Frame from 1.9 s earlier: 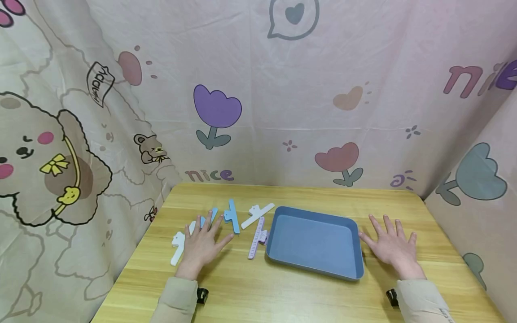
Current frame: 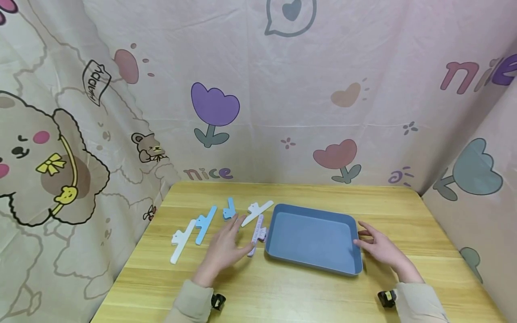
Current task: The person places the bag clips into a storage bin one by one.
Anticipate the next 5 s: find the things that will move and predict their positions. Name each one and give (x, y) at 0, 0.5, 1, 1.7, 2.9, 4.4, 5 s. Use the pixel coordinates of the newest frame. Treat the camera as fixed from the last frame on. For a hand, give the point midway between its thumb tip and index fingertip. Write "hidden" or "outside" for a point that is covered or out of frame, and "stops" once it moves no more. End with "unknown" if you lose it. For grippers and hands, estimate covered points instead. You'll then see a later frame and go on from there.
purple bag clip: (258, 234) (258, 234) (258, 234) (258, 234) (262, 233) (280, 229) (277, 234)
left hand: (244, 231) (251, 231) (256, 232) (260, 236) (257, 231) (281, 226) (279, 233)

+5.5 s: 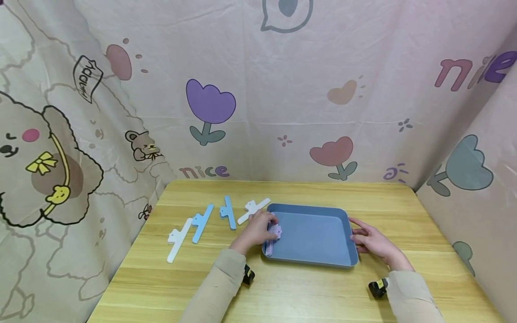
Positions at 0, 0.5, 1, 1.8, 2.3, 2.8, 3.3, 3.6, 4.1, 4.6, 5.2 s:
left hand: (273, 233) (272, 229) (253, 227) (194, 227) (172, 232) (167, 237) (169, 240) stops

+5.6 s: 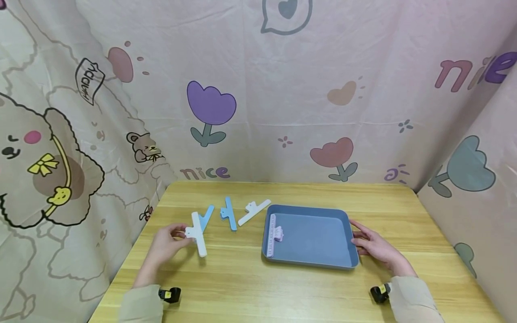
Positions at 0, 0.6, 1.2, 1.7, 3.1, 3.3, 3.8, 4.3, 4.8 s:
white bag clip: (197, 233) (242, 231) (275, 228) (288, 230) (291, 239) stops
left hand: (184, 235) (231, 232) (267, 229) (281, 230) (280, 224) (272, 219) (244, 219) (217, 222) (196, 221)

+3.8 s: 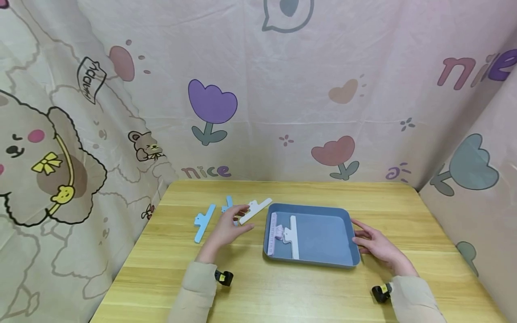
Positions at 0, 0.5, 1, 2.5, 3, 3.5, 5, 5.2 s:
blue bag clip: (204, 222) (204, 222) (204, 222) (206, 223) (207, 225) (207, 225) (234, 215) (246, 214)
left hand: (246, 218) (218, 221) (198, 219) (195, 222) (196, 227) (194, 227) (224, 218) (236, 216)

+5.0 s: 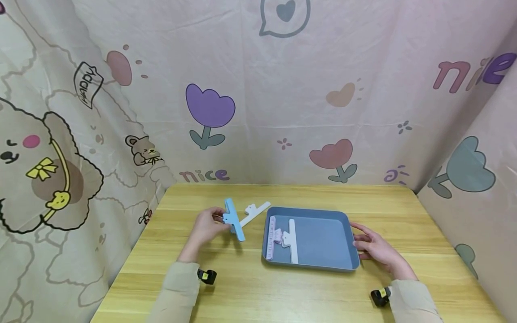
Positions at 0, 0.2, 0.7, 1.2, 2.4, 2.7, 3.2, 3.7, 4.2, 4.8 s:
blue bag clip: (233, 219) (245, 217) (274, 218) (294, 227) (301, 242) stops
left hand: (222, 222) (235, 220) (265, 220) (286, 229) (298, 232) (295, 224) (268, 215) (231, 211) (218, 213) (216, 215)

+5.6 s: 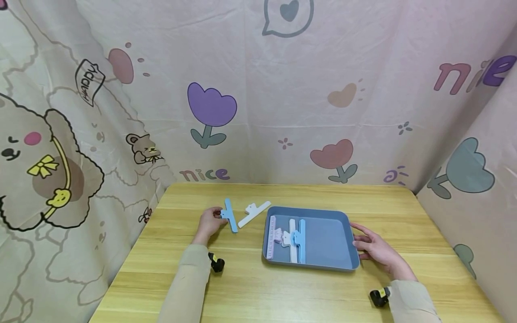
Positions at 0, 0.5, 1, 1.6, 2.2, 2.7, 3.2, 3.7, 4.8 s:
blue bag clip: (229, 215) (229, 217) (229, 216) (239, 212) (259, 213) (277, 215) (298, 221) (309, 230) (319, 238)
left hand: (217, 216) (218, 217) (217, 215) (228, 214) (248, 215) (267, 216) (290, 222) (303, 231) (301, 232)

